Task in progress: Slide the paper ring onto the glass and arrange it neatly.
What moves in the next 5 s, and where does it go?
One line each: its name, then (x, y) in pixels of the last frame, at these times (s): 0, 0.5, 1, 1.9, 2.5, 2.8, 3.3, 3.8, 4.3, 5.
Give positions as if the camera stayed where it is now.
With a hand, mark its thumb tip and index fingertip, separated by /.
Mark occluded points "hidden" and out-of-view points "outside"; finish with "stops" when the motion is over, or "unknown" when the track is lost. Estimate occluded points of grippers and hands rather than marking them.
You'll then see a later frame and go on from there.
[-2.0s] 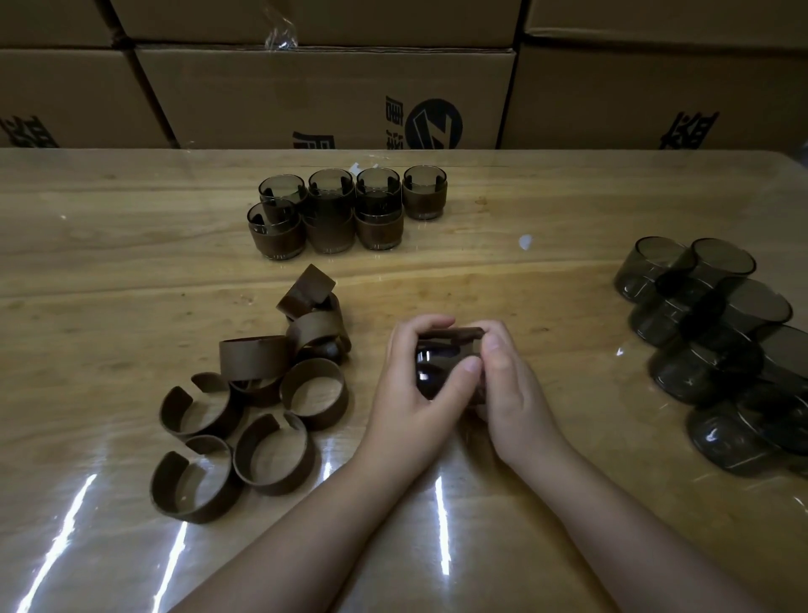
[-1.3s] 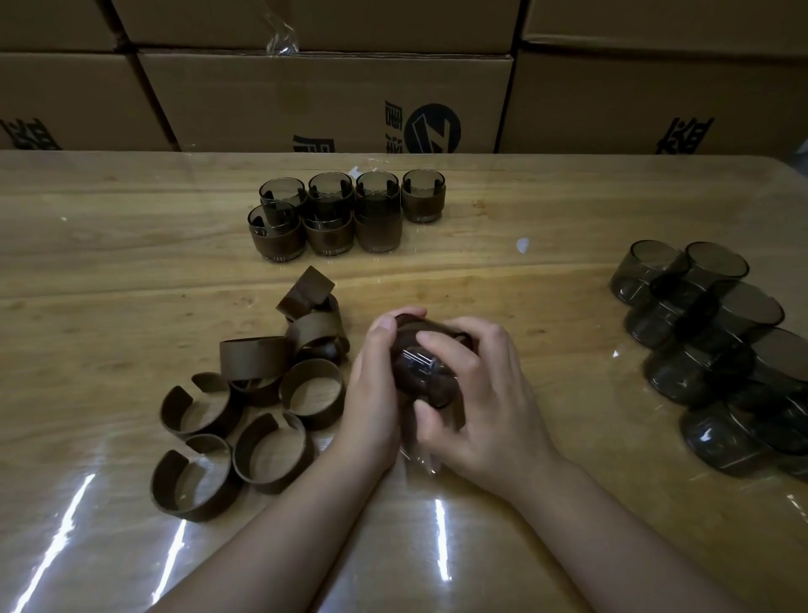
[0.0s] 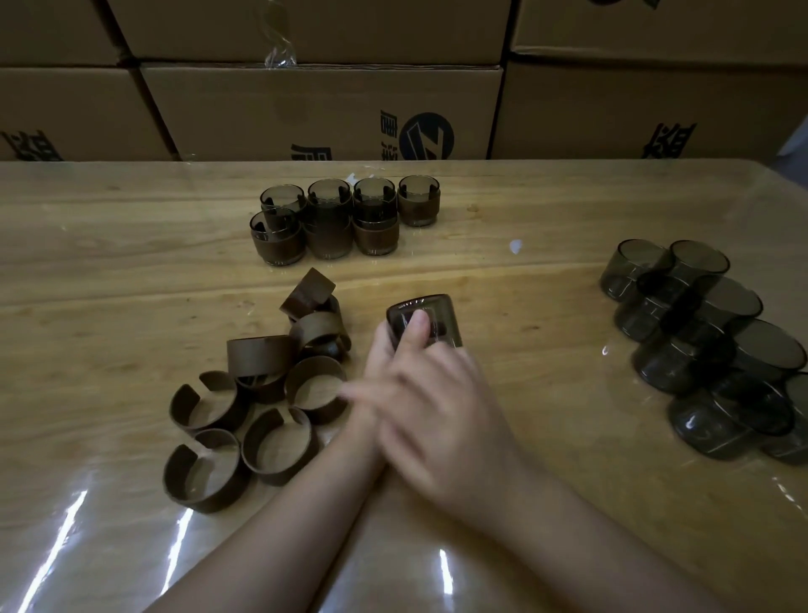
smoky gray glass cup: hidden hidden (423, 318) (457, 346) (455, 341) (464, 347) (466, 352) (467, 351) stops
brown paper ring: (279, 444) (354, 392) (425, 344) (473, 366) (469, 358) (475, 361) (486, 356) (491, 358) (495, 354) (498, 355)

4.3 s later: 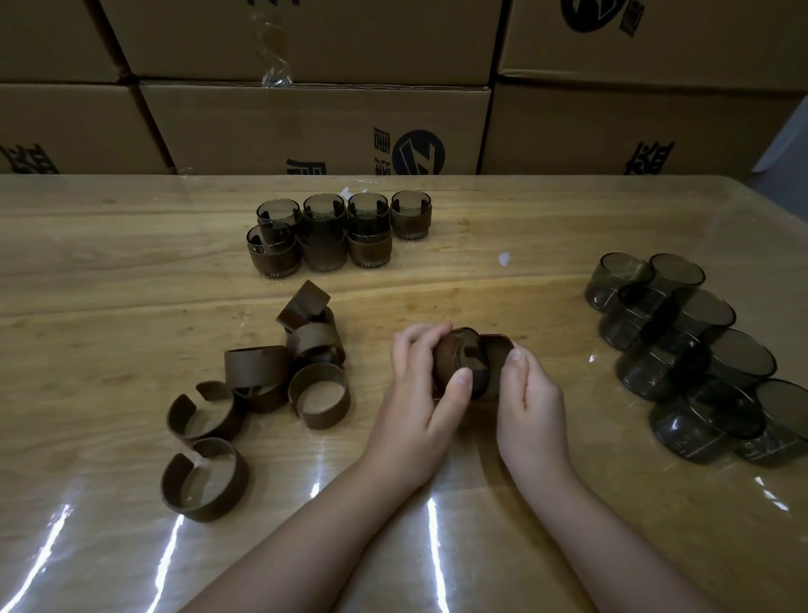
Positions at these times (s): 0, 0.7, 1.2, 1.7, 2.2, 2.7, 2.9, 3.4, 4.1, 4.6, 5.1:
smoky gray glass cup: (460, 361) (463, 362) (477, 369) (445, 347) (448, 347) (481, 376) (458, 356) (455, 350) (456, 356) (455, 346) (454, 348)
brown paper ring: (485, 364) (487, 365) (467, 369) (445, 369) (448, 372) (487, 365) (458, 351) (455, 343) (456, 350) (455, 340) (454, 341)
left hand: (466, 370)/(449, 323) (470, 371)/(450, 325) (485, 375)/(466, 327) (406, 321)/(450, 324) (415, 328)/(454, 326) (508, 413)/(480, 352) (454, 370)/(461, 332) (441, 355)/(457, 333) (440, 350)/(444, 320) (455, 373)/(446, 325) (452, 374)/(440, 328)
right hand: (513, 349)/(481, 348) (512, 352)/(495, 369) (528, 333)/(499, 320) (478, 349)/(456, 325) (479, 357)/(460, 318) (494, 351)/(498, 305) (493, 347)/(491, 311) (479, 367)/(477, 319) (477, 368)/(472, 328) (474, 358)/(474, 320) (472, 365)/(474, 327)

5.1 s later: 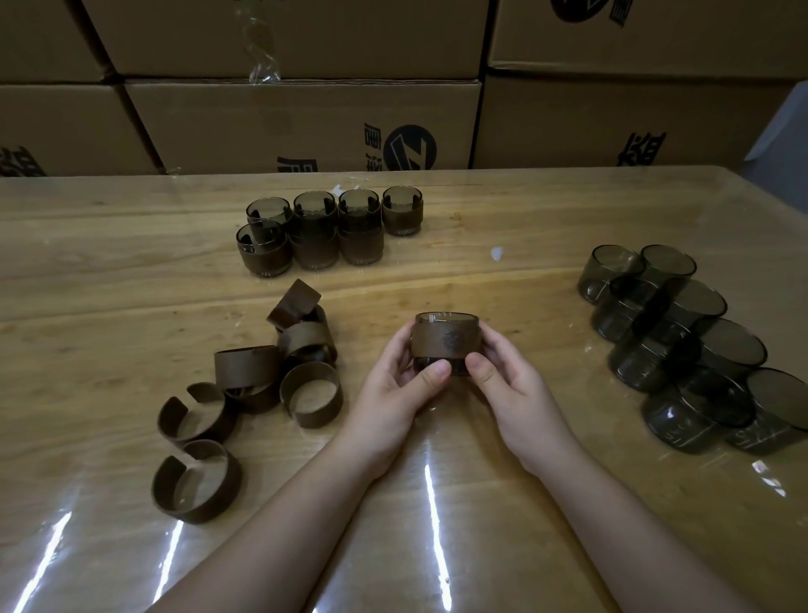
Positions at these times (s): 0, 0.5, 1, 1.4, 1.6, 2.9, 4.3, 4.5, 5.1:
smoky gray glass cup: (446, 344) (444, 344) (444, 333) (437, 340) (440, 301) (403, 231) (407, 237) stops
brown paper ring: (446, 337) (444, 340) (444, 331) (435, 353) (435, 309) (404, 242) stops
smoky gray glass cup: (697, 411) (697, 411) (697, 411) (697, 411) (697, 411) (697, 411) (697, 411) (697, 411) (736, 403)
left hand: (444, 370)/(431, 324) (440, 369)/(434, 323) (438, 362)/(413, 310) (423, 369)/(408, 313) (423, 365)/(420, 322) (431, 369)/(450, 354) (410, 356)/(434, 361) (410, 357)/(434, 360) (414, 358)/(431, 349)
right hand: (464, 361)/(465, 323) (460, 366)/(461, 329) (452, 363)/(466, 320) (440, 371)/(454, 319) (444, 317)/(458, 286) (409, 239)/(428, 206) (550, 374)/(551, 344) (592, 376)/(596, 334) (638, 372)/(636, 369)

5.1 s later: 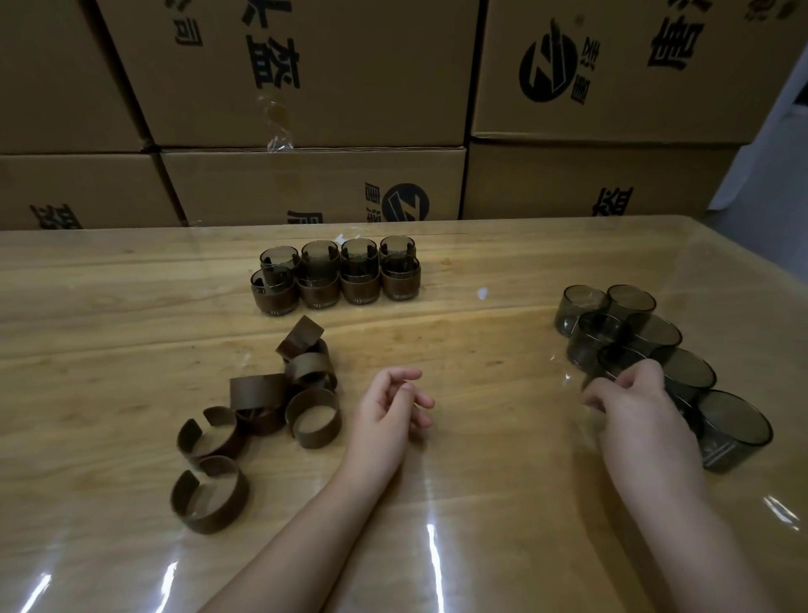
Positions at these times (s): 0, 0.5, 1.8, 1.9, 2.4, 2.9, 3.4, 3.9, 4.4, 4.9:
smoky gray glass cup: (677, 417) (453, 396) (401, 351) (399, 350) (413, 360) (399, 356) (394, 352) (420, 368) (398, 352) (398, 351)
left hand: (405, 385)/(420, 376) (429, 381)/(425, 355) (377, 354)/(378, 352) (384, 357)/(373, 349) (417, 372)/(385, 331) (376, 354)/(387, 343) (388, 358)/(365, 339) (412, 366)/(397, 344) (373, 346)/(393, 342) (388, 359)/(371, 341)
right hand: (602, 396)/(601, 393) (474, 384)/(452, 393) (431, 372)/(425, 335) (433, 372)/(425, 334) (437, 367)/(432, 329) (425, 372)/(415, 338) (426, 373)/(417, 339) (432, 367)/(430, 325) (422, 372)/(419, 335) (420, 379)/(422, 333)

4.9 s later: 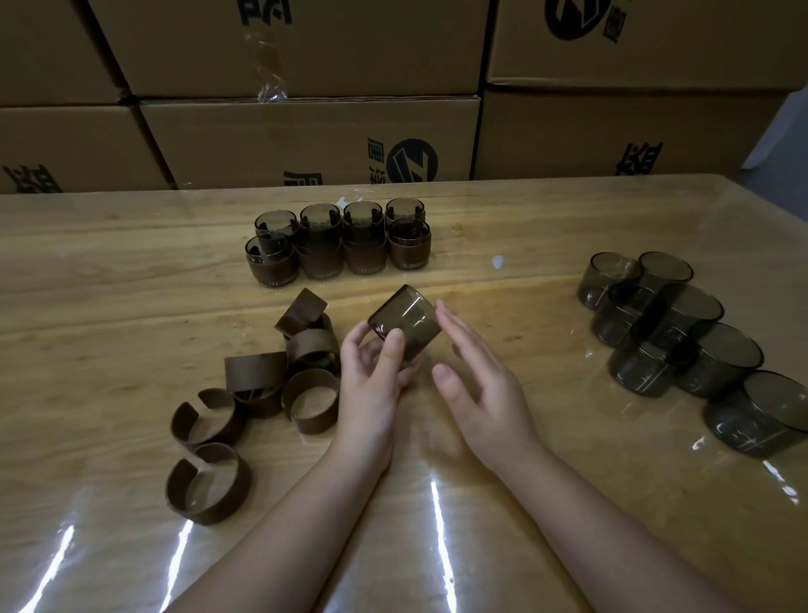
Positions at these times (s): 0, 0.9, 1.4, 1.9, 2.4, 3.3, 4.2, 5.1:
smoky gray glass cup: (405, 322) (434, 342) (433, 335) (442, 337) (429, 345) (427, 359) (422, 356) (419, 365)
left hand: (399, 336)/(379, 315) (415, 347)/(407, 313) (425, 348)/(417, 313) (423, 354)/(412, 312) (417, 350)/(420, 320) (430, 347)/(421, 306) (412, 323)/(429, 325) (395, 326)/(436, 339)
right hand: (436, 359)/(436, 307) (426, 360)/(455, 319) (425, 365)/(453, 314) (429, 356)/(462, 319) (425, 378)/(445, 318) (431, 362)/(434, 339) (418, 344)/(421, 329) (395, 370)/(404, 315)

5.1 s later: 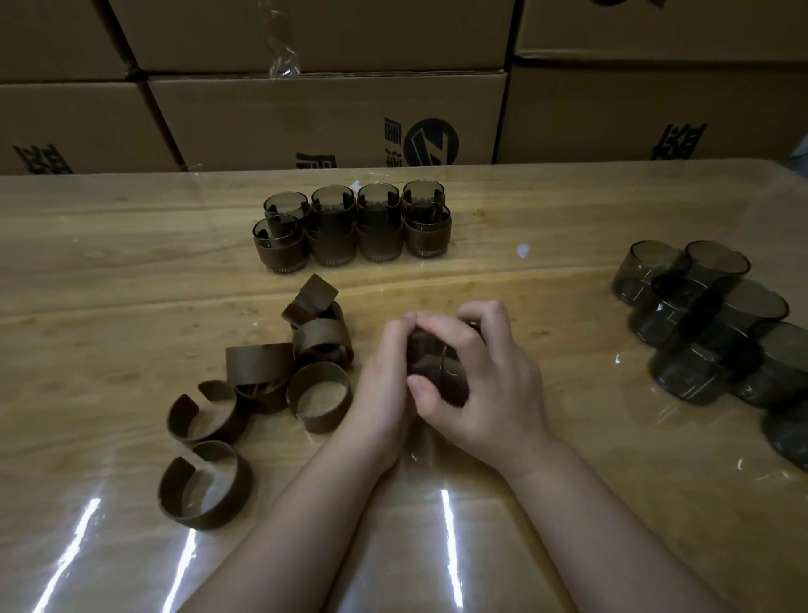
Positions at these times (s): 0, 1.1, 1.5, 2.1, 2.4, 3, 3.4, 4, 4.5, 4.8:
smoky gray glass cup: (439, 363) (452, 328) (449, 342) (456, 353) (437, 334) (420, 320) (433, 327) (450, 343) (455, 347) (457, 350)
brown paper ring: (205, 485) (205, 485) (231, 462) (271, 425) (531, 293) (463, 324) (456, 335) (468, 358) (479, 354) (483, 353)
left hand: (413, 318)/(458, 334) (461, 366)/(440, 297) (475, 364)/(444, 305) (494, 388)/(451, 332) (462, 364)/(415, 302) (435, 336)/(423, 286) (446, 342)/(430, 293) (455, 353)/(452, 306) (464, 355)/(457, 308) (471, 358)/(459, 309)
right hand: (413, 368)/(424, 305) (381, 367)/(359, 323) unknown

